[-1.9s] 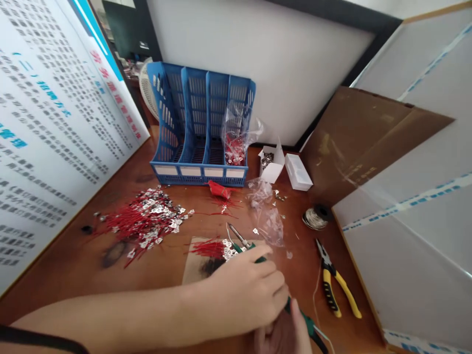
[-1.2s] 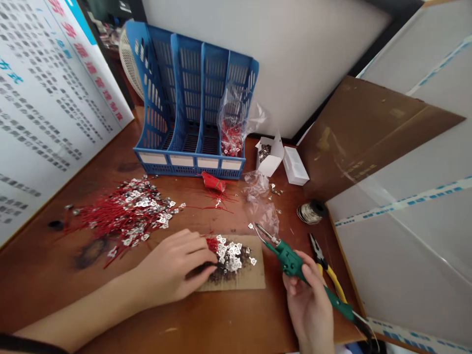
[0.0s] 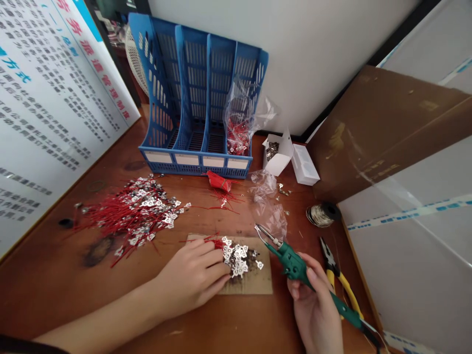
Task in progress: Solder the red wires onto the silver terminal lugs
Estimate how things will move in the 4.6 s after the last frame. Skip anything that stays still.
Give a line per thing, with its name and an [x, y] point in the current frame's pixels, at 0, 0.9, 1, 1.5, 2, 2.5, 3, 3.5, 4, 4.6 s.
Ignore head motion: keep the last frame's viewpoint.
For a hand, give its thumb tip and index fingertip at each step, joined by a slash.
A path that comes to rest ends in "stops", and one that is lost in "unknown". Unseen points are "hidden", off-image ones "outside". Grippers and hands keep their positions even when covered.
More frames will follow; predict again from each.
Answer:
green soldering iron with solder feeder: [301, 271] [299, 270] [299, 270] [300, 270] [299, 270] [301, 273] [294, 297] [291, 292] [289, 290] [289, 287]
left hand: [228, 269]/[227, 274] [225, 268]/[240, 252] [224, 268]/[239, 251] [216, 256]/[225, 237] [211, 250]/[221, 230] [195, 248]/[206, 249] [196, 267]/[203, 269] [197, 264]/[205, 266] [191, 263]/[210, 248] [194, 264]/[213, 238]
right hand: [308, 264]/[300, 256] [308, 264]/[300, 256] [307, 264]/[300, 256] [307, 265]/[300, 256] [307, 266]/[301, 257] [311, 269]/[303, 259] [305, 290]/[287, 266] [303, 286]/[284, 270] [299, 283]/[283, 267] [301, 282]/[284, 266]

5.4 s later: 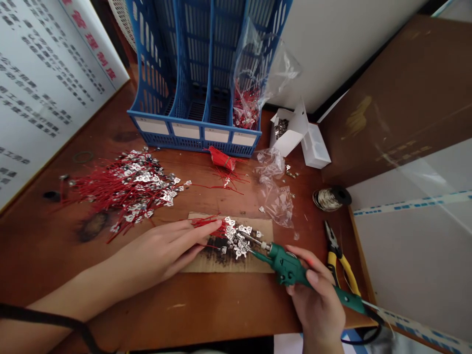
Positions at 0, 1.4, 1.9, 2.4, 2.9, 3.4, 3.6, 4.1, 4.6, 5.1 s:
green soldering iron with solder feeder: [294, 271] [282, 284] stops
right hand: [308, 268]/[289, 248] [290, 283]/[277, 264] [287, 282]/[273, 264] [284, 284]/[273, 264] [284, 279]/[274, 263] stops

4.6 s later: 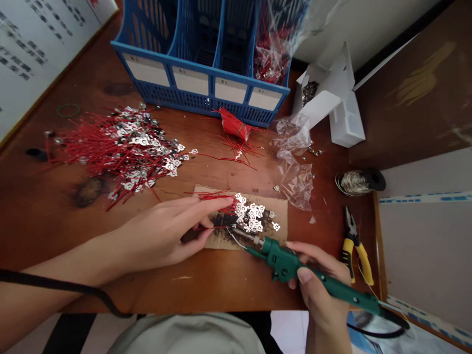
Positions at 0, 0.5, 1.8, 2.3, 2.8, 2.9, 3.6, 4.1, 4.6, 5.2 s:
green soldering iron with solder feeder: [292, 266] [292, 266] [316, 260] [318, 250] [316, 246] [318, 242] [333, 240] [336, 243] [329, 238] [326, 236]
red wire with silver terminal lug: [219, 227] [220, 227] [224, 229] [204, 217] hidden hidden hidden hidden hidden hidden
red wire with silver terminal lug: hidden hidden hidden hidden hidden hidden hidden hidden [229, 223] [208, 222]
left hand: [206, 224]/[232, 202] [206, 224]/[232, 204] [206, 218]/[232, 205] [185, 209]/[211, 196] [90, 149]/[75, 109] [150, 176]/[152, 144] [258, 240]/[265, 214] [237, 228]/[259, 221] [212, 216]/[237, 211] [204, 195]/[223, 182]
right hand: [296, 264]/[289, 245] [295, 264]/[287, 245] [329, 255]/[308, 236] [334, 248]/[309, 232] [333, 245]/[309, 228] [338, 241]/[312, 224] [361, 244]/[325, 223] [366, 247]/[326, 225] [356, 240]/[323, 223] [347, 237]/[322, 223]

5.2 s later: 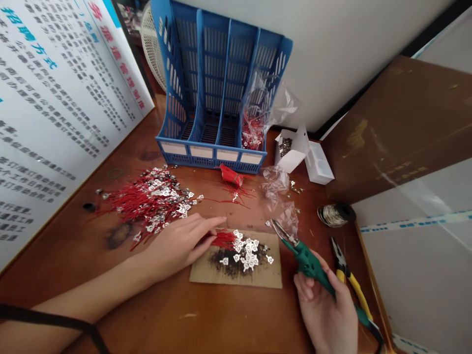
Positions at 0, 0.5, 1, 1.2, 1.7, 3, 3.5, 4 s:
green soldering iron with solder feeder: [313, 266] [313, 276] [292, 291] [287, 292] [282, 293] [290, 291] stops
left hand: [212, 233]/[226, 221] [209, 242]/[226, 226] [208, 256]/[225, 245] [211, 259]/[226, 246] [211, 257]/[226, 244] [217, 256]/[231, 246] stops
right hand: [327, 266]/[310, 254] [328, 275]/[310, 258] [303, 290]/[290, 270] [295, 293]/[282, 269] [290, 289]/[277, 270] [298, 286]/[286, 270] stops

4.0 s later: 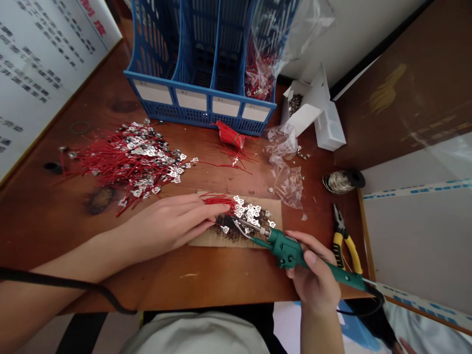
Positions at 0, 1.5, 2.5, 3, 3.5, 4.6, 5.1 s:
green soldering iron with solder feeder: [294, 254] [282, 261] stops
left hand: [213, 221]/[228, 211] [204, 221]/[223, 202] [207, 225]/[222, 204] [207, 225]/[224, 206] [208, 225]/[225, 207] [206, 224]/[227, 203] [207, 223]/[226, 201]
right hand: [304, 249]/[290, 232] [290, 258]/[278, 241] [285, 256]/[276, 241] [284, 255]/[276, 242] [293, 258]/[281, 240] [290, 257]/[279, 239] [285, 257]/[277, 240]

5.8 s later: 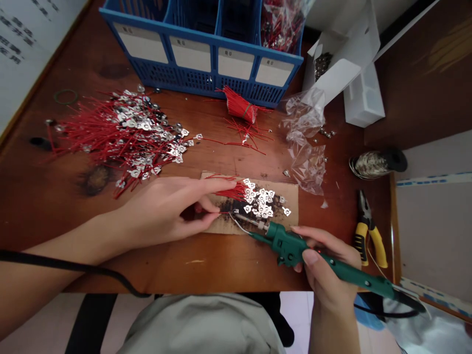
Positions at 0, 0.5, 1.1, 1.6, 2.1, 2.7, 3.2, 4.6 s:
green soldering iron with solder feeder: [299, 250] [299, 250] [299, 249] [299, 250] [299, 250] [299, 249] [298, 249] [327, 243]
right hand: [300, 247]/[295, 230] [300, 246]/[295, 228] [301, 245]/[295, 227] [300, 244]/[295, 229] [299, 244]/[295, 230] [298, 244]/[295, 230] [301, 245]/[296, 230] [341, 239]/[322, 222]

